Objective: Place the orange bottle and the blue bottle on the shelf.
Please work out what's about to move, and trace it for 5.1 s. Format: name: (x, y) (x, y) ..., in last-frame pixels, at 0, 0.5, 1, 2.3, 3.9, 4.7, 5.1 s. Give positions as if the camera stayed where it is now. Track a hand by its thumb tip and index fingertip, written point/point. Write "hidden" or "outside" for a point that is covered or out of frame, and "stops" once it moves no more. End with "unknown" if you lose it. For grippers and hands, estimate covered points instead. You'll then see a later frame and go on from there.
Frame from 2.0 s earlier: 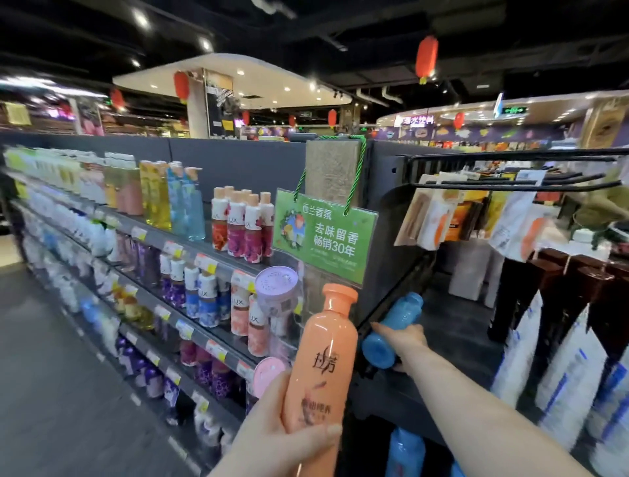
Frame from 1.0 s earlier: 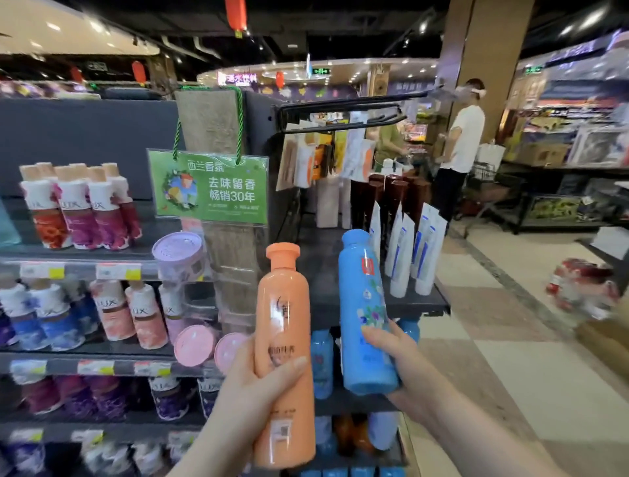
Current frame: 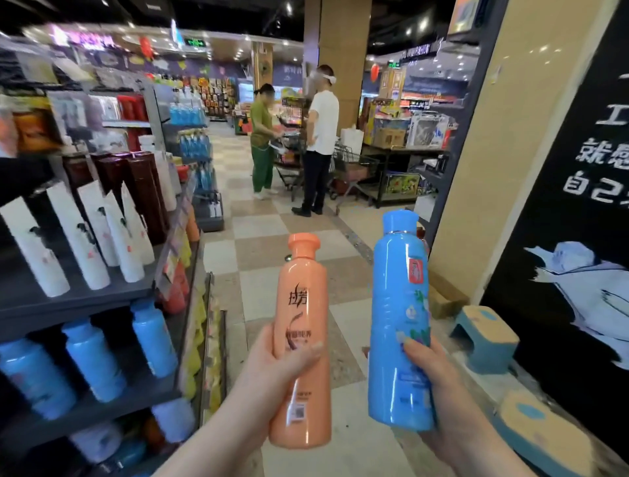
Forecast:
orange shampoo bottle: (301, 342) (350, 249) (344, 208) (252, 194) (255, 280) (246, 289) (242, 294)
blue shampoo bottle: (401, 321) (412, 222) (387, 188) (266, 171) (201, 278) (160, 308) (154, 315)
left hand: (324, 356)/(312, 327) (363, 252)/(353, 246) (356, 208)/(345, 206) (256, 189)/(244, 194) (258, 270)/(245, 289) unknown
right hand: (411, 374)/(378, 324) (406, 241)/(399, 241) (384, 205)/(378, 201) (267, 182)/(259, 186) (206, 287)/(190, 297) (177, 329)/(147, 321) (174, 335)/(144, 328)

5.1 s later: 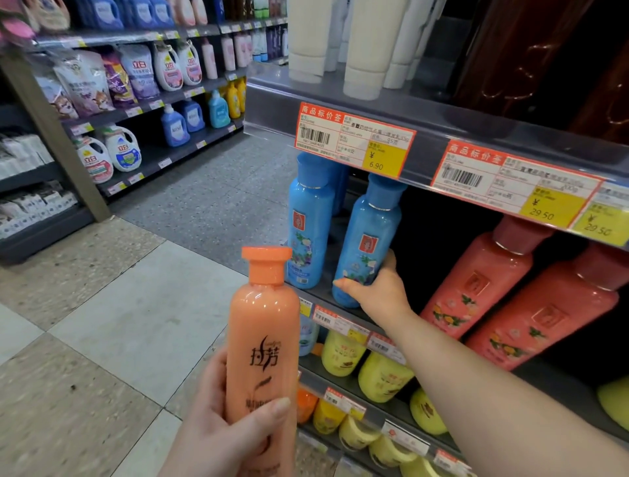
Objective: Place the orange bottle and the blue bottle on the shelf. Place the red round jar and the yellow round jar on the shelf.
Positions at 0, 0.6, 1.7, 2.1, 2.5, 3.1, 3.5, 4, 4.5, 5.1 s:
orange shampoo bottle: (262, 369) (320, 366) outside outside outside outside outside outside outside outside
blue shampoo bottle: (367, 244) (364, 268) stops
left hand: (295, 467)/(268, 336) (355, 407)/(319, 337) outside outside outside outside outside outside unknown
right hand: (334, 280)/(367, 249) (365, 320)/(379, 286) outside outside outside outside outside outside unknown

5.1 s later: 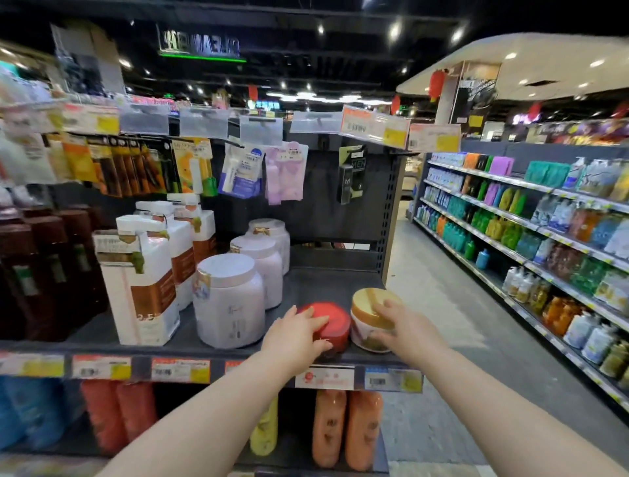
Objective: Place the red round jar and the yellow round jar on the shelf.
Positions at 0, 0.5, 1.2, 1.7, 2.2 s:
left hand: (332, 339)/(329, 309) (330, 336)/(331, 309) (199, 314)/(200, 305) outside (19, 307)/outside
right hand: (368, 330)/(371, 298) (390, 317)/(385, 308) (242, 293)/(244, 285) (142, 270)/(155, 279) (26, 314)/(82, 286)

